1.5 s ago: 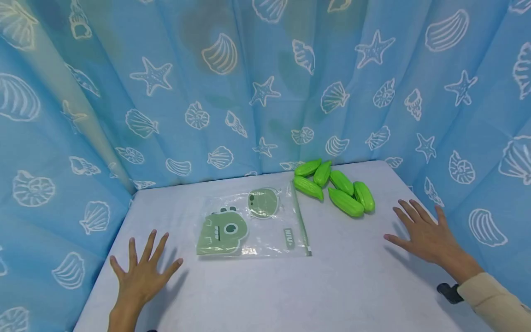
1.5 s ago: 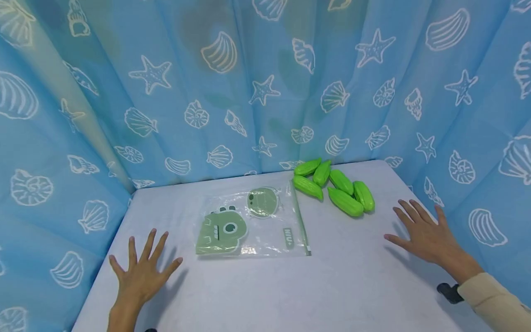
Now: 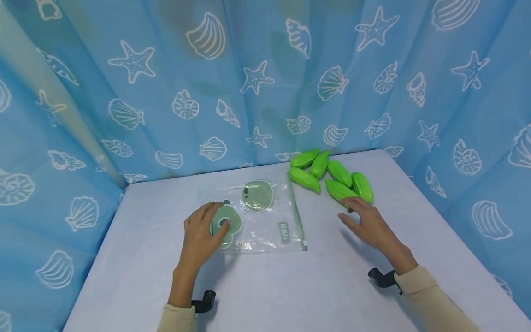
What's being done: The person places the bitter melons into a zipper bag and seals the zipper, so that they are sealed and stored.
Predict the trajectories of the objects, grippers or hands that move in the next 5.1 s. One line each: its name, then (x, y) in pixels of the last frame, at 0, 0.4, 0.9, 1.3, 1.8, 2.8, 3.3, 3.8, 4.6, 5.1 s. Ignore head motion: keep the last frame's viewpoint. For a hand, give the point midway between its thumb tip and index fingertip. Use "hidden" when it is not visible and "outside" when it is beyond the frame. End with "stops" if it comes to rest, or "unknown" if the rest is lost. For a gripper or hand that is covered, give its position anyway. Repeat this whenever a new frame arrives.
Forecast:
left hand: (233, 211) (250, 205) (257, 204) (263, 203) (275, 201) (283, 208) (282, 208) (286, 209) (298, 207) (290, 210)
right hand: (341, 207) (328, 207) (314, 203) (306, 203) (302, 203) (299, 209) (298, 211) stops

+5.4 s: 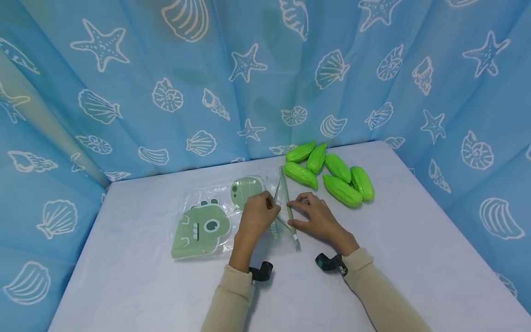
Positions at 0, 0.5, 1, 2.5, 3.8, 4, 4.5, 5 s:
clear zipper bag with green dinosaur print: (235, 216) (232, 216) (230, 209) (225, 212) stops
green bitter melon: (342, 190) (342, 190) (342, 190) (343, 191) (340, 187) (335, 186) (320, 189) (305, 192)
left hand: (278, 206) (270, 202) (262, 196) (265, 193) (265, 192) unknown
right hand: (291, 211) (291, 212) (291, 213) (349, 186) (348, 188) (344, 188) (330, 191) (315, 193)

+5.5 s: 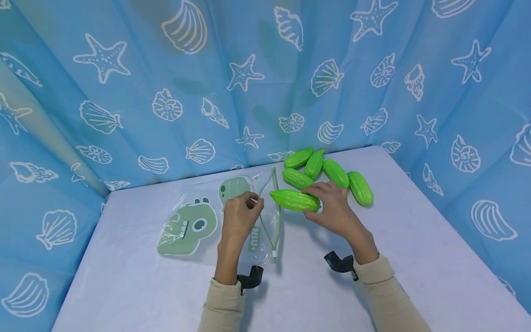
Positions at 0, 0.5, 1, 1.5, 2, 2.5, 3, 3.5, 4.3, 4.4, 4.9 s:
green bitter melon: (295, 200) (287, 201) (281, 201) (272, 199) (262, 200) (262, 226) stops
green bitter melon: (360, 188) (360, 188) (360, 188) (360, 188) (360, 188) (360, 188) (360, 188) (360, 188) (363, 193) (363, 194) (369, 193)
right hand: (306, 200) (297, 200) (292, 200) (282, 196) (270, 197) (266, 200) (305, 191) (346, 184) (366, 192) (366, 193) (375, 193)

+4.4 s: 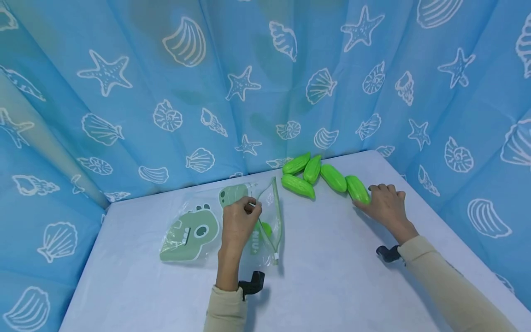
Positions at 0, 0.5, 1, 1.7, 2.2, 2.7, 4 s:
green bitter melon: (358, 192) (366, 190) (364, 187) (336, 193) (315, 201) (292, 204) (264, 210)
right hand: (363, 196) (372, 195) (374, 192) (348, 197) (329, 202) (306, 204) (273, 208)

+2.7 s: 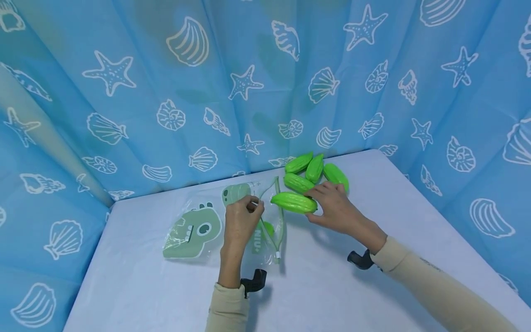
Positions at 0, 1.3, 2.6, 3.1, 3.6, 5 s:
green bitter melon: (295, 203) (267, 209) (218, 206) stops
green bitter melon: (300, 184) (300, 184) (300, 186) (300, 185) (305, 181) (284, 216)
right hand: (308, 203) (276, 207) (310, 185) (311, 187) (317, 185) (297, 214)

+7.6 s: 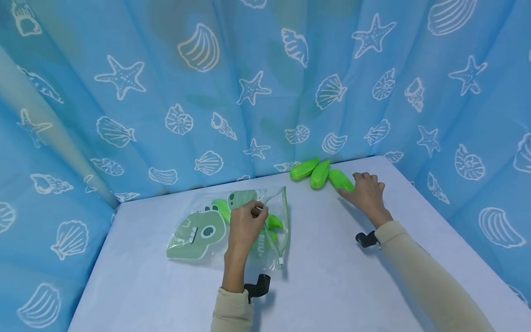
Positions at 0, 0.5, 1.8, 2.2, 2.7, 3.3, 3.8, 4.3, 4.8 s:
green bitter melon: (341, 182) (343, 177) (327, 209) (317, 224) (301, 235) (290, 238) (280, 238) (275, 237) (272, 236)
right hand: (347, 182) (349, 183) (334, 211) (323, 225) (308, 234) (295, 236) (284, 236) (276, 235) (272, 234)

